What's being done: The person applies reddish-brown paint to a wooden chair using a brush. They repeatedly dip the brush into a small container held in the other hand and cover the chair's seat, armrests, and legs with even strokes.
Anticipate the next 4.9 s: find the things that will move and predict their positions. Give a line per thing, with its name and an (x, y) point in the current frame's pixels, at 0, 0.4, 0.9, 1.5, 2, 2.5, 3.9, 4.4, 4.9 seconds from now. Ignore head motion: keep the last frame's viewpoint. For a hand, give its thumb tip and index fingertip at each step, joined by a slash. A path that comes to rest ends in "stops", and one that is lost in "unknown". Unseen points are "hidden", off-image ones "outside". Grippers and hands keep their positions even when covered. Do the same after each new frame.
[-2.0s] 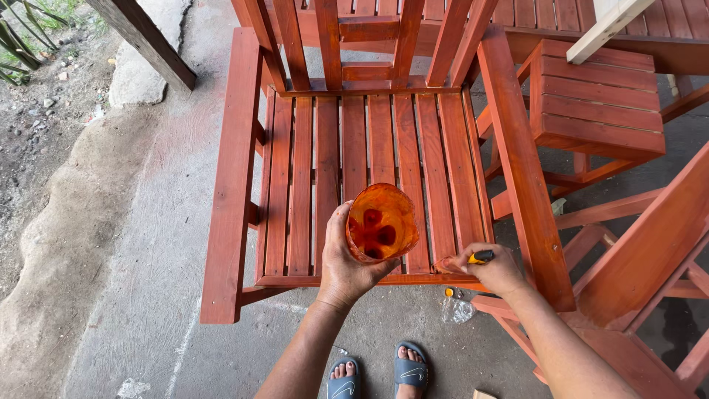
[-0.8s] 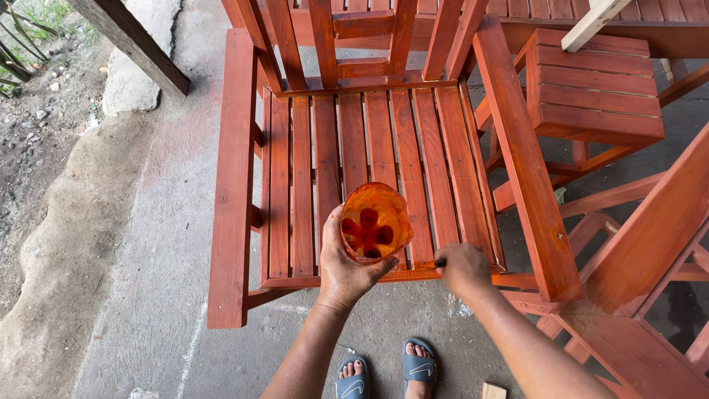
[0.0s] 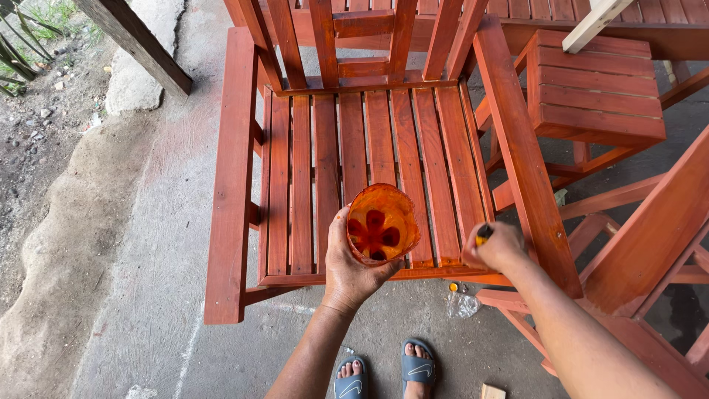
cut plastic bottle paint cup: (381, 224) (383, 225) (379, 224) (387, 223) (392, 219) (384, 218) (312, 218) (312, 213) (290, 208)
paintbrush with yellow and black handle: (476, 245) (475, 236) (486, 231) (489, 259) (470, 247) (463, 248) hidden (411, 244) (389, 245)
left hand: (402, 258)/(351, 204) (404, 261)/(352, 206) (402, 259)/(346, 204) (411, 263)/(352, 205) (418, 260)/(359, 201) (410, 256)/(350, 200) (341, 254)/(273, 205) (340, 249)/(280, 197) (319, 243)/(251, 195)
right hand: (472, 249)/(471, 249) (469, 237)/(470, 236) (478, 229)/(480, 228) (481, 257)/(487, 256) (470, 257)/(467, 258) (456, 259)/(456, 258) (335, 264)/(335, 254) (401, 251)/(408, 248) (290, 261)/(287, 240)

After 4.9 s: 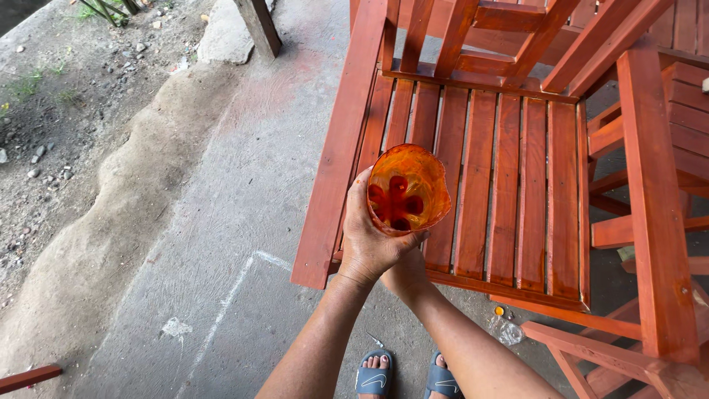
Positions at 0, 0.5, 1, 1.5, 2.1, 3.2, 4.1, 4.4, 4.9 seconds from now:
cut plastic bottle paint cup: (407, 190) (405, 184) (403, 182) (393, 173) (379, 167) (366, 146) (303, 100) (306, 65) outside
paintbrush with yellow and black handle: (464, 252) (440, 247) (416, 245) (414, 243) (412, 240) (372, 252) (350, 272) (358, 176) (375, 88)
left hand: (427, 232)/(371, 168) (428, 222)/(369, 160) (426, 228)/(364, 158) (414, 217)/(355, 151) (400, 210)/(342, 145) (389, 192)/(327, 128) (349, 137)/(267, 96) (349, 104)/(271, 65) (315, 8)/outside
right hand: (371, 242)/(373, 221) (435, 249)/(438, 252) (404, 245)/(406, 234) (358, 234)/(360, 223) (403, 248)/(409, 245) (367, 260)/(364, 257) (347, 281)/(348, 281) (359, 186)/(344, 179) (380, 97)/(372, 94)

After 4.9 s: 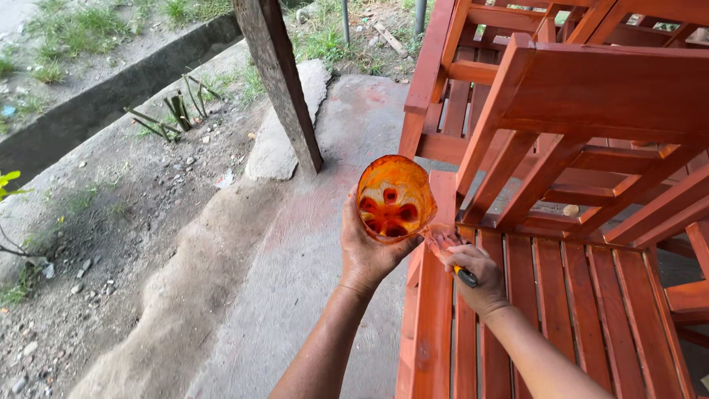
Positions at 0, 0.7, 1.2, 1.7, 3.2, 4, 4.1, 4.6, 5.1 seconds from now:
cut plastic bottle paint cup: (395, 198) (363, 183) (357, 195) (400, 269) outside (363, 373) (350, 365) (352, 297) (391, 219)
paintbrush with yellow and black handle: (453, 259) (447, 178) (455, 212) (448, 341) outside outside outside (423, 329) (565, 242)
left hand: (423, 233)/(363, 182) (384, 219)/(336, 168) (380, 235)/(330, 181) (421, 323)/(359, 246) outside/(364, 375) outside/(336, 337) outside/(333, 330) (345, 363)/(326, 258) (392, 273)/(377, 192)
right hand: (458, 267)/(452, 267) (442, 184)/(442, 179) (450, 225)/(452, 221) (446, 356)/(445, 355) outside outside outside (409, 337)/(416, 338) (599, 263)/(606, 264)

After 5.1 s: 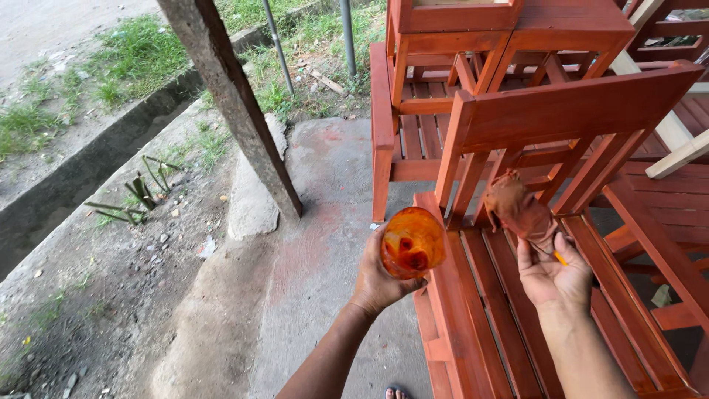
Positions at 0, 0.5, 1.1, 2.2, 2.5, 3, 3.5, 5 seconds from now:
cut plastic bottle paint cup: (412, 242) (398, 183) (387, 146) (386, 117) (387, 106) (403, 116) (393, 139) (403, 120)
paintbrush with yellow and black handle: (534, 225) (453, 215) (433, 189) (446, 147) (436, 146) (436, 180) (424, 201) (448, 129)
left hand: (427, 283)/(394, 224) (416, 213)/(381, 172) (391, 176)/(372, 129) (393, 150)/(374, 104) (387, 137)/(375, 87) (397, 144)/(396, 100) (388, 164)/(387, 123) (399, 146)/(399, 107)
right hand: (560, 234)/(565, 233) (450, 220)/(453, 214) (430, 192)/(430, 187) (427, 164)/(429, 167) (416, 163)/(416, 166) (417, 190)/(419, 190) (418, 205)/(414, 202) (439, 132)/(440, 133)

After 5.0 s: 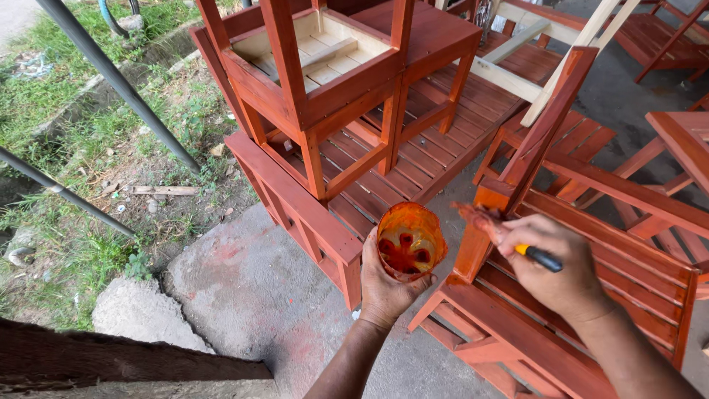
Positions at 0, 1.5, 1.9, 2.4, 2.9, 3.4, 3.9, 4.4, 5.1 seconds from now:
cut plastic bottle paint cup: (410, 241) (423, 257) (423, 258) (409, 263) (401, 259) (399, 263) (401, 263) (401, 265) (428, 272)
paintbrush with yellow and black handle: (510, 237) (509, 259) (522, 239) (460, 293) (448, 292) (469, 302) (443, 289) (467, 304) (496, 315)
left hand: (437, 279)/(386, 225) (454, 297)/(406, 241) (452, 297)/(404, 242) (434, 297)/(392, 249) (426, 294)/(381, 244) (425, 297)/(382, 246) (427, 299)/(382, 247) (428, 302)/(382, 249) (455, 312)/(412, 255)
right hand: (497, 244)/(504, 246) (501, 264)/(506, 260) (506, 245)/(517, 245) (463, 308)/(461, 304) (450, 311)/(443, 301) (472, 315)/(474, 318) (439, 301)/(437, 298) (470, 315)/(466, 308) (493, 300)/(500, 306)

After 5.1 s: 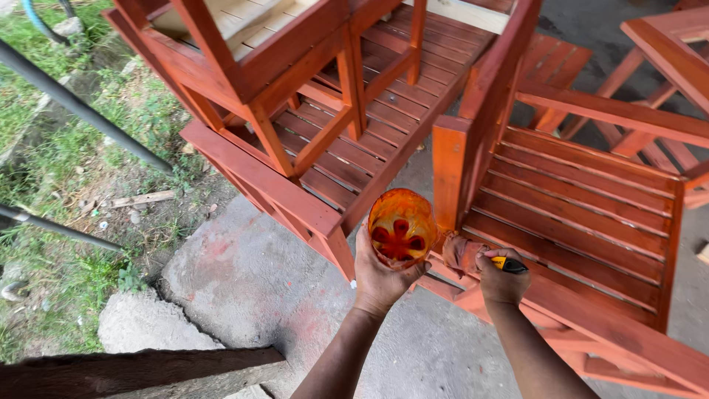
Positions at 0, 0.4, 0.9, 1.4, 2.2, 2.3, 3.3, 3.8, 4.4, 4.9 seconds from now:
cut plastic bottle paint cup: (401, 228) (485, 246) (591, 273) (558, 263) (422, 207) (413, 205) (517, 240) (539, 258) (436, 214) (399, 199)
paintbrush with yellow and black handle: (483, 259) (566, 304) outside outside (480, 266) (469, 261) (589, 329) outside (513, 282) (496, 270)
left hand: (433, 264)/(383, 214) (519, 287)/(467, 229) (624, 324)/(565, 251) (593, 311)/(537, 245) (447, 244)/(409, 199) (438, 242)/(400, 195) (542, 287)/(500, 221) (570, 304)/(520, 239) (462, 252)/(421, 202) (422, 234)/(387, 191)
right hand: (477, 245)/(485, 250) (560, 294)/(570, 301) outside outside (474, 271)/(468, 275) (463, 261)/(457, 267) (584, 322)/(595, 328) outside (511, 281)/(500, 283) (490, 275)/(483, 276)

